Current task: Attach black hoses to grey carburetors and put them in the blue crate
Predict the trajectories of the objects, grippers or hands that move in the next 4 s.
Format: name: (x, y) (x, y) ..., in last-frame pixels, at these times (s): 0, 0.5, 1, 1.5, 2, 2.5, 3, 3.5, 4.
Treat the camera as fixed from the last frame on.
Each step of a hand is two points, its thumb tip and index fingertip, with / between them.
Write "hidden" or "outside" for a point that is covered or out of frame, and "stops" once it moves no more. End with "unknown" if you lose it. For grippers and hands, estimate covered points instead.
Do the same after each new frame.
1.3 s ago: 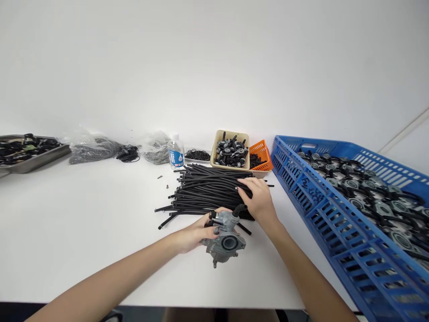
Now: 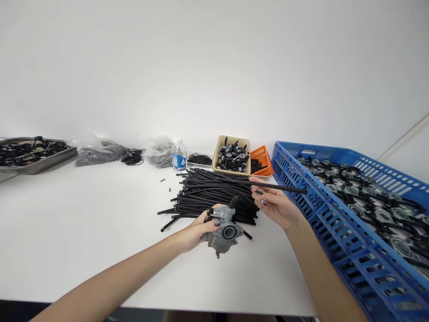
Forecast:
grey carburetor: (224, 230) (217, 212) (195, 186) (196, 186) (194, 185) (199, 190) (198, 190) (193, 194) (192, 195)
black rubber hose: (251, 183) (260, 177) (254, 185) (252, 188) (259, 184) (263, 206) (259, 212) (253, 211) (250, 217)
left hand: (220, 225)/(231, 208) (211, 207)/(220, 189) (191, 182)/(193, 173) (192, 182)/(189, 175) (189, 180)/(187, 176) (195, 186)/(190, 178) (194, 188)/(190, 180) (196, 195)/(183, 183) (196, 197)/(182, 186)
right hand: (259, 191)/(253, 181) (289, 171)/(286, 177) (273, 177)/(274, 184) (264, 184)/(262, 187) (274, 181)/(270, 184) (223, 201)/(220, 200) (219, 204)/(219, 209) (216, 203)/(222, 212) (211, 207)/(218, 214)

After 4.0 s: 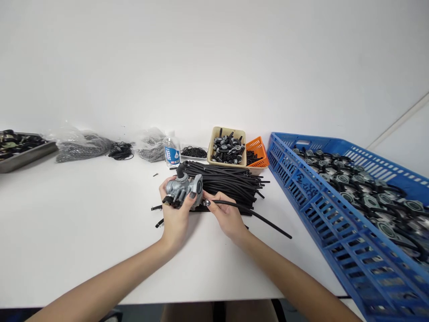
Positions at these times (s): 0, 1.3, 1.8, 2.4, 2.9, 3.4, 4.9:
grey carburetor: (186, 190) (205, 203) (209, 213) (195, 188) (194, 187) (196, 190) (200, 193)
black rubber hose: (247, 210) (185, 169) (180, 209) (201, 200) (202, 198) (201, 197) (196, 193)
left hand: (191, 191)/(176, 180) (189, 180)/(205, 187) (202, 188)/(211, 193) (195, 184)/(187, 174) (194, 183)/(186, 175) (194, 184)/(188, 177) (195, 183)/(193, 178)
right hand: (207, 202)/(214, 208) (203, 227)/(212, 180) (205, 241)/(218, 175) (209, 212)/(207, 210) (214, 207)/(210, 209) (215, 202)/(211, 204) (211, 204)/(217, 186)

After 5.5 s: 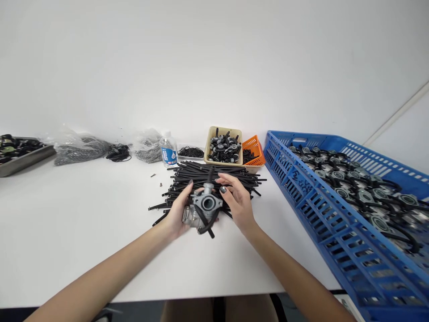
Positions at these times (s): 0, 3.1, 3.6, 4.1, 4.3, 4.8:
grey carburetor: (204, 207) (411, 225) outside hidden hidden hidden
right hand: (220, 189)/(217, 178) (418, 243)/(395, 214) outside (321, 300)/(326, 294) (242, 174)/(234, 170) (221, 145)/(219, 148)

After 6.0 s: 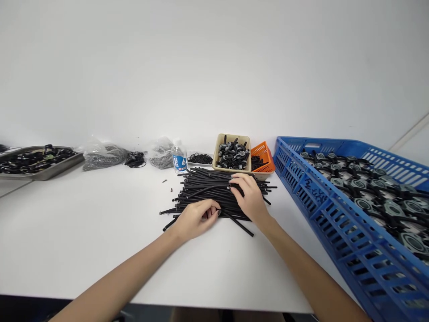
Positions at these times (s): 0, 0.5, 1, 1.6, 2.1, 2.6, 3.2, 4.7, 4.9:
small metal cap with black stem: (233, 185) (226, 192) (216, 205) (209, 204) stops
left hand: (216, 212)/(220, 211) (218, 210)/(220, 202) (217, 212)/(216, 210) (208, 201)/(209, 221) (207, 201)/(208, 222) stops
right hand: (233, 186)/(228, 184) (228, 192)/(229, 188) (221, 196)/(229, 198) (216, 209)/(213, 212) (213, 212)/(210, 217) stops

